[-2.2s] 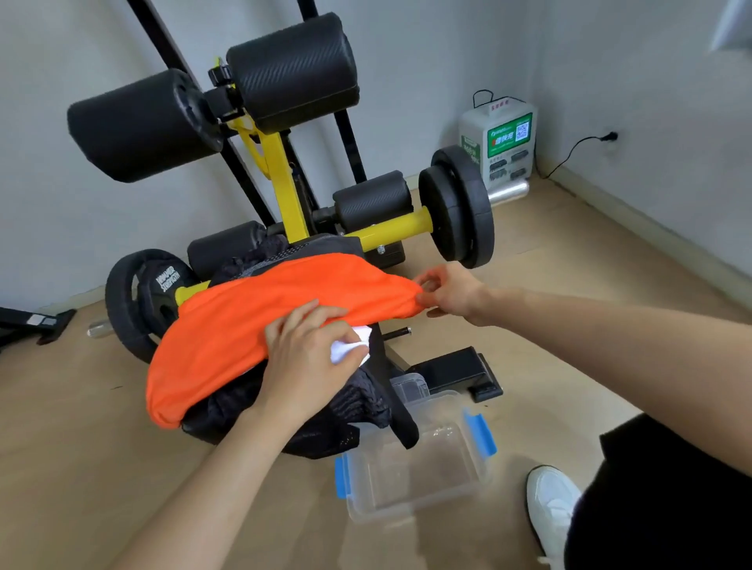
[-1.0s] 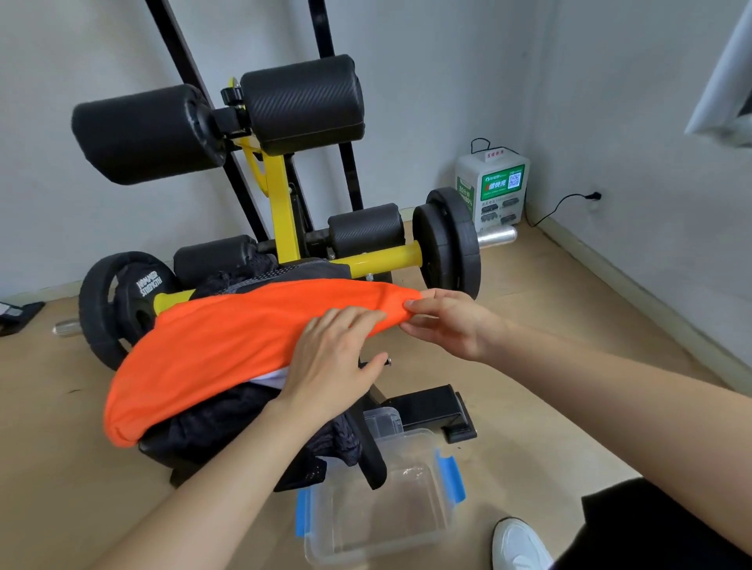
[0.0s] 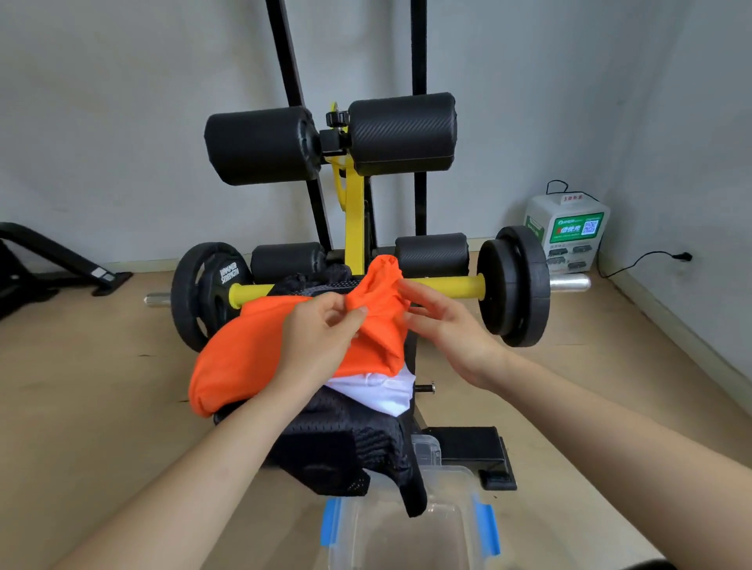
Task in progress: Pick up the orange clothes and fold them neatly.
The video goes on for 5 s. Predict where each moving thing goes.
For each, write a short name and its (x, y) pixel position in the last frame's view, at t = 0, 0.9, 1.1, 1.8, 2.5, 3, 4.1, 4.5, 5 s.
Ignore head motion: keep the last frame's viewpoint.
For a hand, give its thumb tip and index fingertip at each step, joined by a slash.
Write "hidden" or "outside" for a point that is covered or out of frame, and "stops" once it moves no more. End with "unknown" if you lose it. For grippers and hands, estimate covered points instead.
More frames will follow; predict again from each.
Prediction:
orange garment: (308, 338) (281, 344) (257, 346) (234, 359) (326, 346) (333, 344) (246, 361) (258, 370) (225, 380)
left hand: (364, 309)/(360, 323) (297, 318)/(296, 296) (243, 316)/(239, 292) (210, 380)/(200, 362) (332, 390)/(337, 341) (337, 374)/(338, 325) (266, 362)/(274, 344) (280, 399)/(278, 358) (246, 370)/(237, 310)
right hand: (401, 317)/(396, 282) (359, 316)/(363, 298) (342, 314)/(356, 299) (299, 344)/(289, 317) (408, 325)/(387, 306) (394, 339)/(384, 295) (283, 414)/(268, 386) (297, 387)/(313, 336) (301, 409)/(280, 350)

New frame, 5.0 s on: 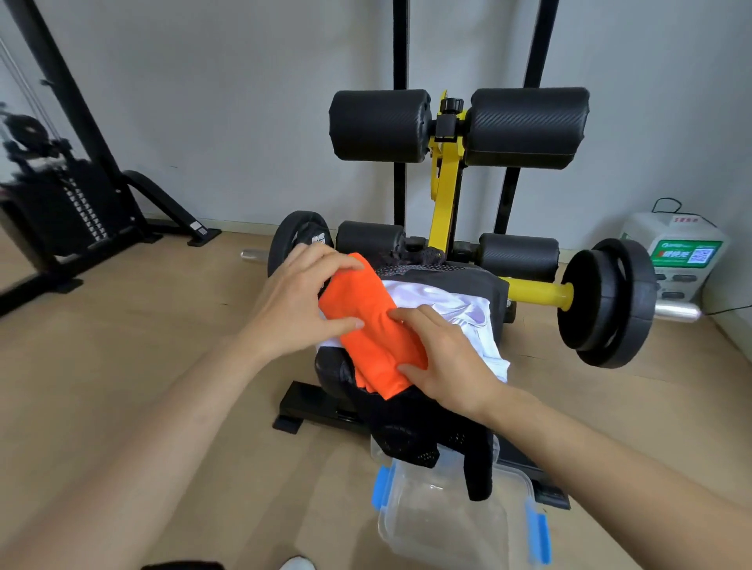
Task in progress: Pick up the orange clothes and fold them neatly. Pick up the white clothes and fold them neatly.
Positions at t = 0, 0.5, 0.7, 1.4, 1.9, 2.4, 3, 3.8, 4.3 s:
orange garment: (369, 324) (401, 437) outside outside outside outside outside stops
white NASA tank top: (441, 308) (441, 308) (441, 308) (441, 308) (441, 308) (441, 308) (441, 308) (434, 341) (429, 336)
clear plastic bin with blue latches: (459, 517) (459, 517) (459, 517) (463, 511) (465, 562) (475, 553) stops
left hand: (363, 324)/(363, 269) (363, 392)/(365, 366) (366, 445)/(379, 412) (425, 549)/(412, 550) outside (419, 528)/(408, 517) (441, 546)/(449, 539) (430, 338)/(424, 313) (401, 280)/(400, 290)
right hand: (401, 371)/(390, 313) (435, 381)/(426, 333) (473, 428)/(473, 403) (493, 564)/(506, 553) outside (491, 545)/(498, 532) (496, 562)/(489, 552) (484, 349)/(488, 329) (474, 317)/(478, 327)

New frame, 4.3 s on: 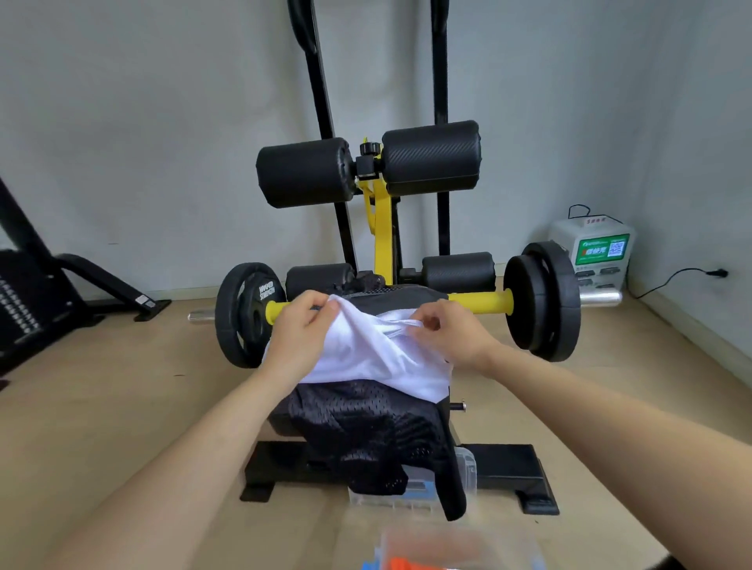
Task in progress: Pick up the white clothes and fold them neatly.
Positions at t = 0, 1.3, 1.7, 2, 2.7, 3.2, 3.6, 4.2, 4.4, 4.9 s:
white NASA tank top: (362, 347) (342, 374) (353, 385) (355, 395) (357, 369) (392, 417) (372, 390) (352, 368) (352, 343) (363, 371)
left hand: (334, 302)/(336, 312) (301, 285)/(286, 319) (343, 338)/(342, 315) (324, 366)/(331, 352) (280, 342)/(280, 358) (234, 278)/(242, 290) (237, 259)/(236, 250) (246, 233)/(244, 234) (248, 207)/(248, 212) (273, 261)/(272, 263)
right hand: (411, 327)/(416, 335) (418, 367)/(411, 334) (444, 301)/(436, 302) (463, 353)/(441, 337) (439, 241)/(426, 245) (454, 214)/(457, 238) (436, 207)/(441, 220) (416, 254)/(404, 227) (399, 196)/(398, 198) (413, 236)/(406, 228)

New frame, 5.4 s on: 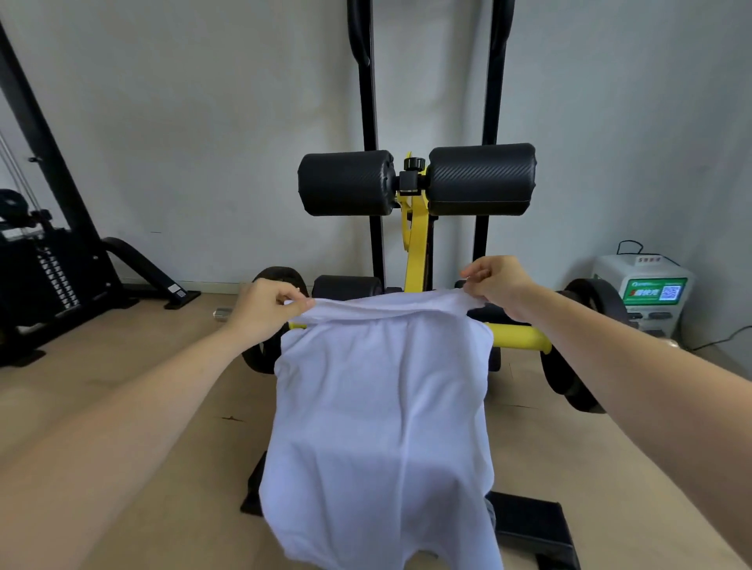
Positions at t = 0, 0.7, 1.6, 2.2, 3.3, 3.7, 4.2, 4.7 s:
white NASA tank top: (382, 417) (386, 436) (392, 426) (380, 435) (393, 397) (386, 389) (376, 399) (357, 393)
left hand: (312, 300)/(308, 311) (406, 477)/(401, 443) outside/(486, 507) (464, 454)/(462, 462) (384, 356)/(378, 371) (389, 348)/(390, 353) (382, 405)/(370, 387) (276, 387)/(263, 398)
right hand: (473, 290)/(464, 283) (455, 477)/(478, 456) (509, 458)/(500, 437) (461, 504)/(477, 433) (499, 353)/(490, 362) (493, 338)/(484, 324) (408, 338)/(410, 346) (409, 326)/(407, 332)

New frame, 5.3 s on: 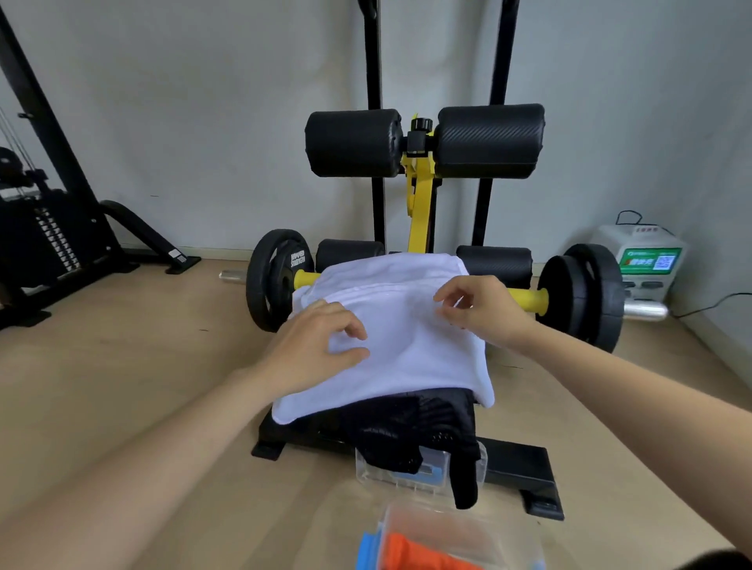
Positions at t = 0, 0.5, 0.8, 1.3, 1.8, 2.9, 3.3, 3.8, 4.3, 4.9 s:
white NASA tank top: (385, 335) (392, 317) (401, 303) (408, 308) (414, 328) (411, 306) (390, 305) (389, 323) (377, 331) (383, 330)
left hand: (368, 351)/(363, 339) (407, 361)/(402, 365) (393, 321)/(393, 325) (380, 324)/(376, 332) (375, 307)/(377, 310) (375, 283)/(373, 267) (352, 355)/(342, 314) (355, 354)/(311, 344) (325, 335)/(330, 331) (354, 376)/(355, 370)
right hand: (442, 313)/(438, 307) (432, 387)/(440, 360) (471, 355)/(462, 351) (505, 366)/(508, 369) (530, 344)/(521, 345) (476, 292)/(474, 272) (408, 325)/(409, 323) (432, 331)/(432, 333) (367, 324)/(372, 327) (368, 308)/(371, 309)

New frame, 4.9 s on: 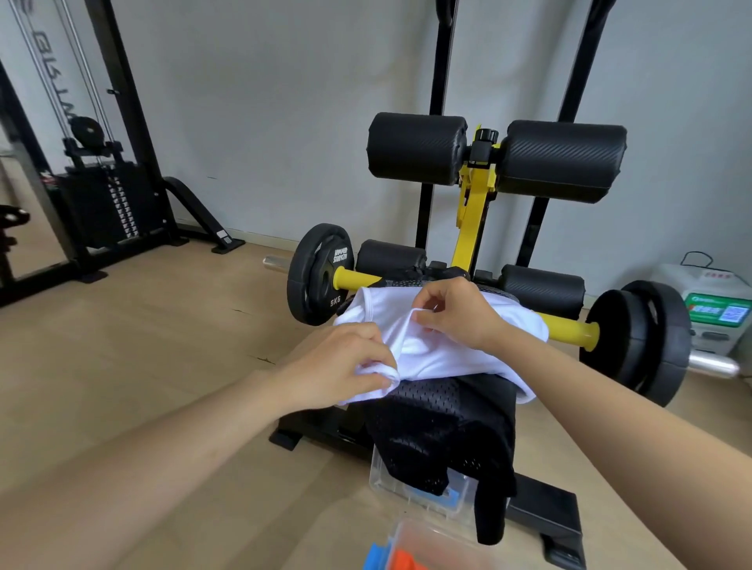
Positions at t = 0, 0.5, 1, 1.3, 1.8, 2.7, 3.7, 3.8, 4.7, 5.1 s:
white NASA tank top: (429, 341) (414, 332) (422, 332) (427, 328) (428, 328) (435, 321) (445, 317) (447, 316) (466, 328) (470, 328)
left hand: (394, 383)/(396, 377) (322, 281)/(334, 274) (320, 299)/(324, 307) (345, 373)/(331, 358) (276, 338)/(293, 341) (325, 308)/(335, 310) (330, 319)/(344, 310) (341, 315)/(356, 304) (427, 325)/(428, 307) (421, 312)/(405, 325)
right hand: (414, 315)/(418, 317) (424, 290)/(421, 293) (426, 306)/(416, 288) (406, 356)/(403, 332) (408, 348)/(408, 325) (468, 299)/(456, 287) (426, 363)/(414, 331) (426, 364)/(413, 332) (463, 319)/(469, 292) (485, 310)/(478, 291)

